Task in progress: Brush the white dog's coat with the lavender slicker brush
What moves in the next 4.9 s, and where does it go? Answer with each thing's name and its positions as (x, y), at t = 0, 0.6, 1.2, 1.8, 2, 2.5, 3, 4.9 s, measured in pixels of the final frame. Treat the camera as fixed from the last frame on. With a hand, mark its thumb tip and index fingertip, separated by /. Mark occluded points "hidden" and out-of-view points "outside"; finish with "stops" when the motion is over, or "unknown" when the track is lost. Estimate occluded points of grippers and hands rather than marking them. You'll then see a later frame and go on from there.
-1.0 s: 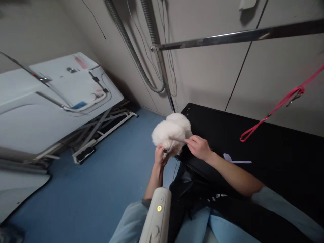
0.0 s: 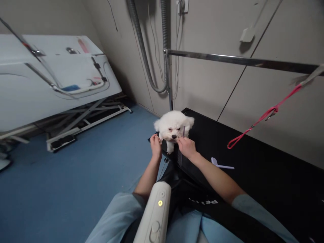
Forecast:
lavender slicker brush: (218, 164) (218, 164) (218, 164) (218, 164) (219, 164) (221, 164) (238, 129) (191, 133)
long metal grooming comb: (184, 134) (189, 172) (185, 135) (202, 154) (215, 157) (254, 187) stops
small white dog: (174, 128) (176, 131) (168, 132) (187, 136) (197, 138) (202, 130) (199, 134) (175, 134)
right hand: (178, 141)/(179, 143) (189, 167)/(187, 154) (184, 137)/(180, 137) (205, 158)/(199, 157) (220, 157)/(215, 153) (223, 166)/(228, 163) (223, 135)/(226, 131) (186, 145)/(186, 136)

